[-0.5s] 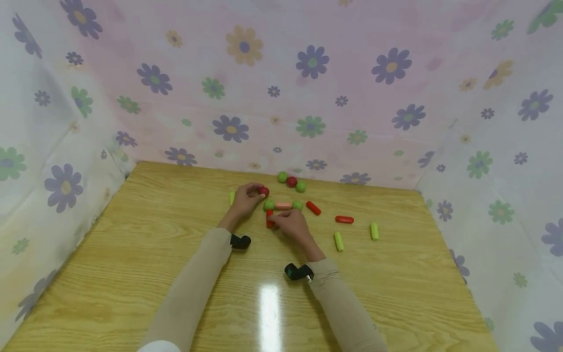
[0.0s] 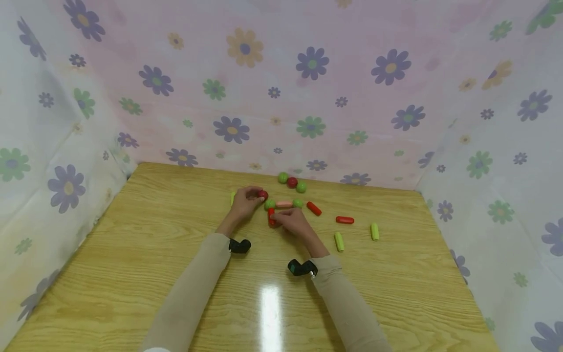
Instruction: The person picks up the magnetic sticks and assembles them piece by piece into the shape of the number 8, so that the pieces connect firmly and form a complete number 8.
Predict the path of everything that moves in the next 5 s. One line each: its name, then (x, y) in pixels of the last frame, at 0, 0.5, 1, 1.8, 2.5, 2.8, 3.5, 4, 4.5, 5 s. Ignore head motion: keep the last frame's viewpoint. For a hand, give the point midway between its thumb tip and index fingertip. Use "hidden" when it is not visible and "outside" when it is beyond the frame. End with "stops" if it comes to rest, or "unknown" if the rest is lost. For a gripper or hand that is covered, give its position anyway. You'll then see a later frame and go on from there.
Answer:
dark red magnetic ball: (263, 196) (262, 203) (263, 213) (271, 223) stops
left hand: (268, 194) (267, 201) (269, 215) (276, 225) stops
right hand: (276, 219) (277, 216) (276, 213) (275, 212) (275, 213) (276, 214) (286, 218) (290, 223) (303, 224) (330, 224)

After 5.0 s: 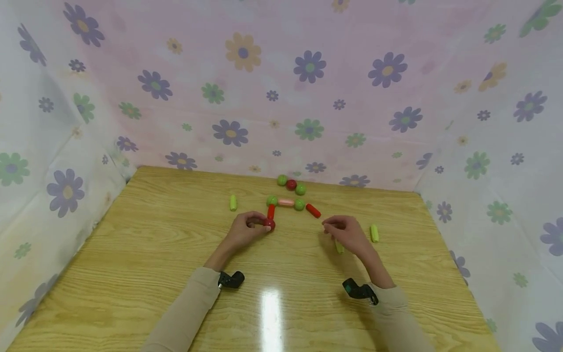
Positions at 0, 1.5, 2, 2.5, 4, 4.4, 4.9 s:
yellow-green magnetic stick: (339, 245) (338, 240) (335, 238) (326, 239) (287, 230) (284, 228) (283, 226)
right hand: (329, 226) (343, 245) (341, 241) (333, 243) (294, 233) (292, 231) (293, 226)

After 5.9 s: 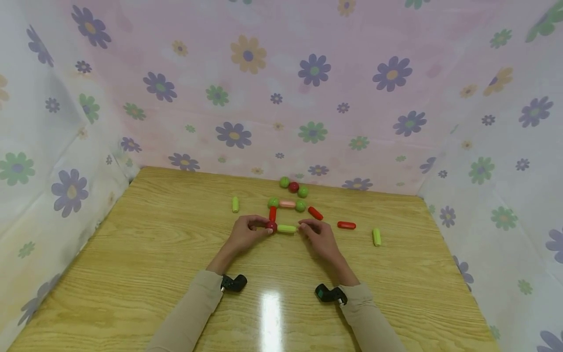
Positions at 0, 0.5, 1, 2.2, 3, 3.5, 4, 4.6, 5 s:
green magnetic ball: (303, 193) (303, 193) (303, 193) (308, 187) (315, 202) (306, 223) (305, 227) stops
right hand: (306, 224) (312, 212) (314, 188) (314, 186) (321, 203) (312, 224) (312, 227) (311, 230) (310, 232)

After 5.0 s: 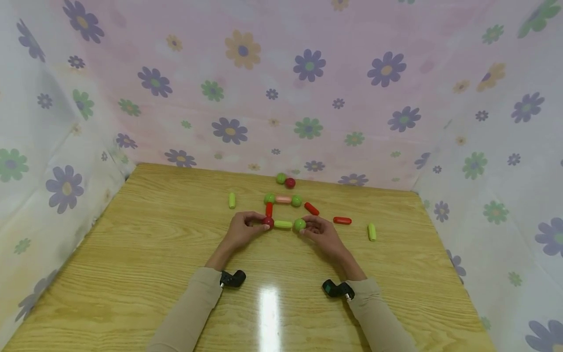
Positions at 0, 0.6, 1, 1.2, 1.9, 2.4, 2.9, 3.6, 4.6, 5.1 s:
right hand: (306, 227) (306, 228) (306, 228) (305, 228) (306, 228) (307, 227) (315, 217) (318, 206) (319, 207) (314, 209)

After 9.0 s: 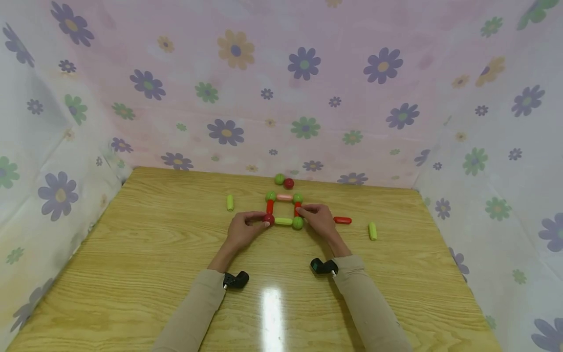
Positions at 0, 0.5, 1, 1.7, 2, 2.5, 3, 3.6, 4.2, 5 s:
yellow-green magnetic stick: (230, 202) (230, 202) (230, 202) (230, 202) (230, 202) (232, 200) (232, 202) (233, 206) (248, 218) (267, 231)
left hand: (273, 220) (272, 219) (268, 220) (235, 203) (234, 200) (237, 201) (234, 202) (238, 205) (255, 219) (274, 234)

